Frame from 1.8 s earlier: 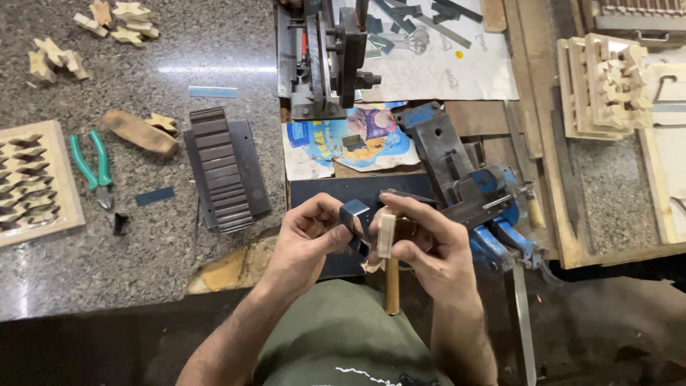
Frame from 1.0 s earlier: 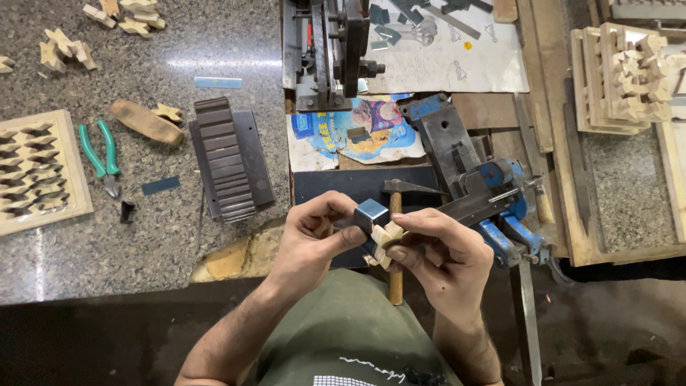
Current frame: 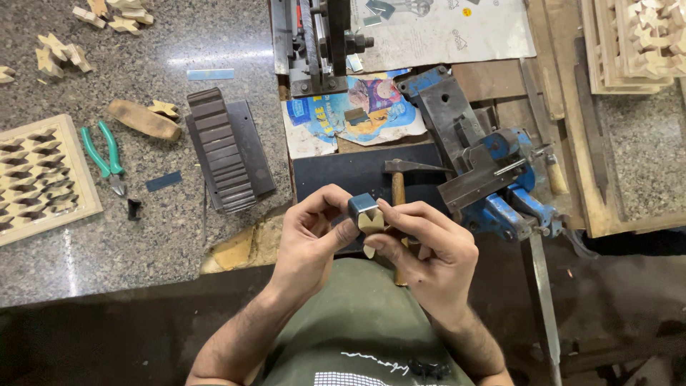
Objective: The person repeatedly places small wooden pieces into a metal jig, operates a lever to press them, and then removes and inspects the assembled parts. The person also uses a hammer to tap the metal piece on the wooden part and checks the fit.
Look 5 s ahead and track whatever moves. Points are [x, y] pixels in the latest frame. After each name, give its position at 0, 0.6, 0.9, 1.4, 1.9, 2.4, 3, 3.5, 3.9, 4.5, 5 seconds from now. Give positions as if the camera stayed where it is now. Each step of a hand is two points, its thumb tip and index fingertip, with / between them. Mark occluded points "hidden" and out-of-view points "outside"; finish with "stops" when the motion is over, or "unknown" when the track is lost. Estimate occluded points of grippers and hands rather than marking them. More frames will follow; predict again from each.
bent blue steel strip: [362, 210] [371, 218] [378, 222] [374, 219] [339, 193] [354, 201] [421, 225] [457, 109] [436, 112] stops
small X-shaped wooden piece: [371, 228] [383, 239] [393, 244] [386, 240] [401, 246] [365, 201] [360, 197] stops
long steel lever of the bending jig: [541, 303] [541, 303] [541, 303] [541, 303] [541, 303] [541, 303] [541, 303] [507, 294] [510, 322] [500, 333] [493, 326]
left hand: [359, 224]/[355, 217] [368, 233]/[366, 221] [372, 236]/[372, 225] [371, 230]/[368, 221] [336, 199]/[333, 193] [348, 212]/[341, 205] [418, 235]/[435, 218] [442, 109]/[459, 100] [420, 100]/[438, 97] [426, 104]/[443, 100] [421, 108]/[440, 102]
right hand: [369, 239]/[382, 204] [390, 241]/[394, 218] [397, 250]/[404, 225] [393, 243]/[399, 220] [407, 239]/[409, 217] [369, 218]/[373, 195] [442, 262]/[439, 246] [509, 317]/[519, 319] [537, 366]/[533, 355] [519, 372]/[523, 368] [520, 368]/[532, 359]

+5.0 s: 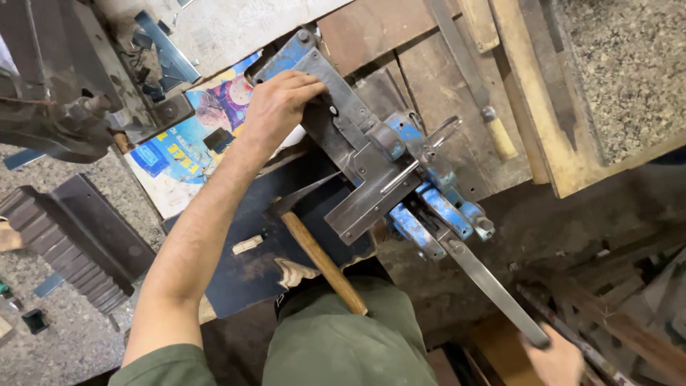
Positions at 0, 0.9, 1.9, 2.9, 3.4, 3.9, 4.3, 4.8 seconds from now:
bent blue steel strip: [328, 104] [329, 105] [333, 94] [235, 362] [190, 318] [155, 375] outside outside
small X-shaped wooden piece: [248, 244] [248, 244] [248, 244] [248, 244] [248, 244] [257, 256] outside outside
wooden-handled hammer: [312, 248] [312, 248] [312, 248] [312, 248] [289, 248] [284, 259] stops
long steel lever of the bending jig: [494, 291] [507, 297] [512, 292] [488, 348] stops
left hand: [301, 101]/[321, 85] [296, 102]/[316, 88] [304, 93]/[327, 80] outside [184, 324]/[184, 310] [143, 381]/[151, 364] outside/[163, 380] outside
right hand: [524, 337]/[540, 323] [528, 342]/[537, 332] [533, 348]/[543, 337] [243, 350]/[216, 348] [241, 268]/[233, 243] [248, 247]/[253, 242] outside/[179, 373] outside

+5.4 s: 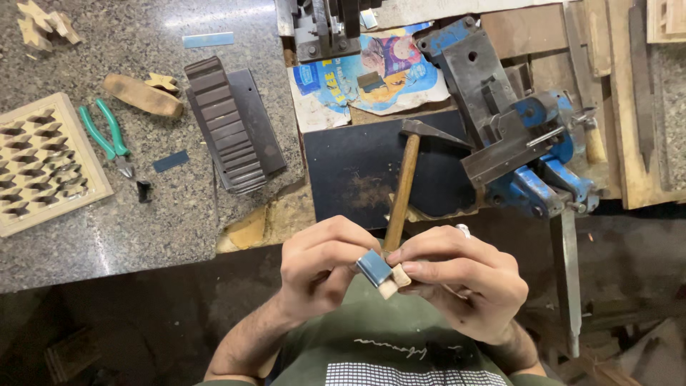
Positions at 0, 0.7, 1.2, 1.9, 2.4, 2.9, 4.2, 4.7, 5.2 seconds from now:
bent blue steel strip: [374, 268] [378, 254] [373, 252] [398, 301] [389, 268] [355, 191] [461, 77] [454, 80] [453, 66]
small X-shaped wooden piece: [394, 282] [400, 272] [393, 274] [423, 317] [413, 285] [410, 222] [369, 176] hidden hidden
long steel lever of the bending jig: [566, 281] [566, 281] [566, 281] [566, 281] [566, 281] [566, 281] [517, 298] [519, 296] [503, 273]
left hand: [366, 254]/[373, 253] [382, 267]/[382, 253] [377, 266]/[381, 253] [387, 278]/[395, 280] [381, 279]/[386, 260] [350, 206]/[353, 191] [448, 75]/[461, 70] [443, 77]/[455, 72] [449, 71]/[464, 66]
right hand: [403, 285]/[409, 264] [410, 283]/[423, 259] [408, 282]/[414, 260] [442, 306]/[440, 292] [425, 287]/[433, 267] [424, 217]/[417, 209] [549, 341]/[561, 342] [533, 329]/[536, 319] [529, 323]/[540, 320]

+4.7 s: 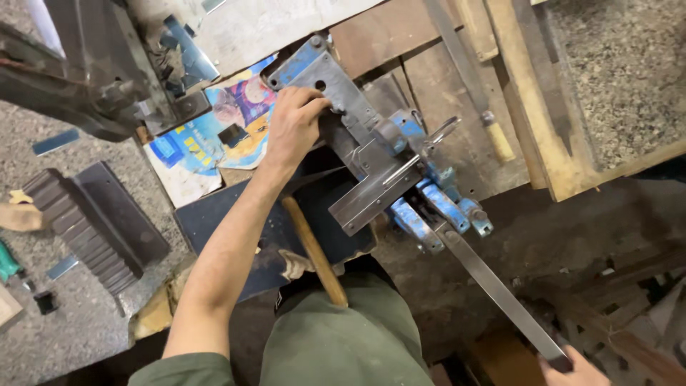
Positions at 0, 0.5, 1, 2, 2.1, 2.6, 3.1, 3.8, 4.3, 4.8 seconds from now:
bent blue steel strip: [332, 107] [323, 95] [314, 146] [94, 381] outside outside outside outside outside [151, 385]
small X-shaped wooden piece: hidden hidden hidden [172, 359] [138, 380] outside outside outside outside [185, 385]
long steel lever of the bending jig: [504, 296] [485, 270] [493, 291] [465, 335] stops
left hand: [319, 107]/[329, 99] [321, 100]/[334, 92] [308, 163]/[306, 147] outside/[96, 372] outside/[103, 379] outside outside outside outside outside/[159, 384]
right hand: [518, 335]/[525, 320] [515, 327]/[532, 319] [494, 320]/[514, 307] [152, 372]/[142, 356] outside outside outside outside outside outside/[176, 377]

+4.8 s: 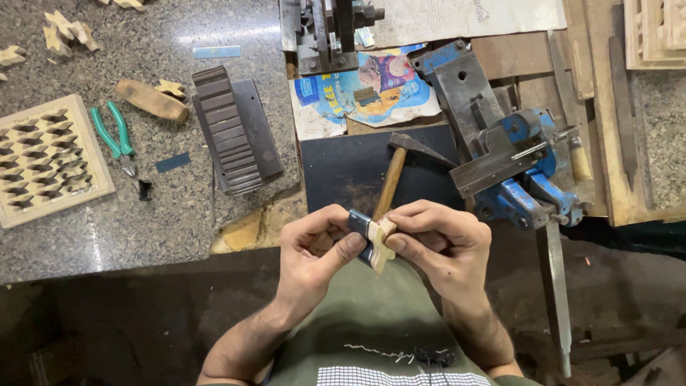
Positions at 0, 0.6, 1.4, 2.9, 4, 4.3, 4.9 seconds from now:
bent blue steel strip: [362, 229] [331, 175] [459, 110] [458, 105] [409, 153] [291, 177] [299, 203]
small X-shaped wooden piece: [381, 242] [346, 198] hidden hidden hidden [332, 212] [346, 198]
wooden-handled hammer: [390, 181] [390, 181] [390, 181] [390, 181] [396, 211] [397, 194] [405, 184]
long steel lever of the bending jig: [554, 295] [554, 295] [523, 311] [521, 315] [556, 297] stops
left hand: [360, 240]/[365, 233] [341, 191]/[336, 166] [457, 122]/[463, 103] [443, 116]/[454, 104] [402, 175]/[402, 155] [290, 186]/[293, 169] [289, 207]/[297, 199]
right hand: [390, 238]/[395, 223] [343, 187]/[345, 180] [534, 359]/[549, 369] [539, 364]/[551, 369] [388, 230]/[401, 202] [391, 186]/[404, 157] [360, 192]/[365, 182]

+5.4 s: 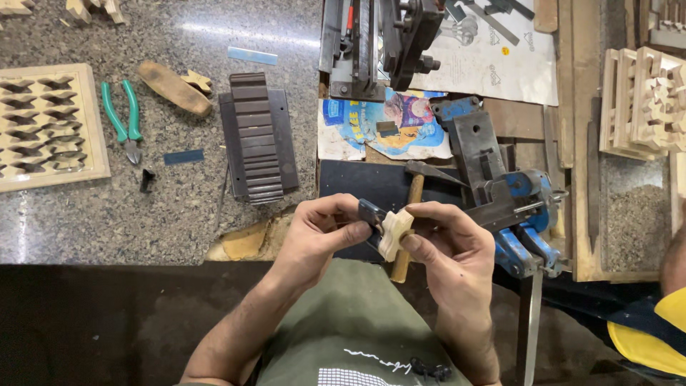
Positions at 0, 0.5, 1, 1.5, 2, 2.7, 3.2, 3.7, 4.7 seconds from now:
bent blue steel strip: [372, 218] [383, 223] [386, 236] [344, 202] [349, 230] [275, 190] [285, 181] stops
small X-shaped wooden piece: [393, 233] [401, 240] [409, 247] [370, 216] [369, 202] stops
wooden-handled hammer: [413, 206] [413, 206] [413, 206] [413, 206] [413, 206] [422, 201] [351, 249] [337, 260] [364, 290]
left hand: [367, 231]/[372, 219] [377, 237]/[381, 225] [382, 248]/[389, 235] [342, 197]/[336, 185] [343, 230]/[346, 223] [264, 197]/[266, 172] [274, 182]/[279, 171] [274, 182]/[278, 176] [276, 183]/[280, 177]
right hand: [408, 238]/[413, 206] [406, 249]/[414, 228] [413, 258]/[419, 238] [372, 214]/[375, 202] [359, 233]/[356, 216] [400, 226]/[431, 203] [344, 312]/[371, 280] [325, 320]/[348, 295] [331, 321]/[343, 307]

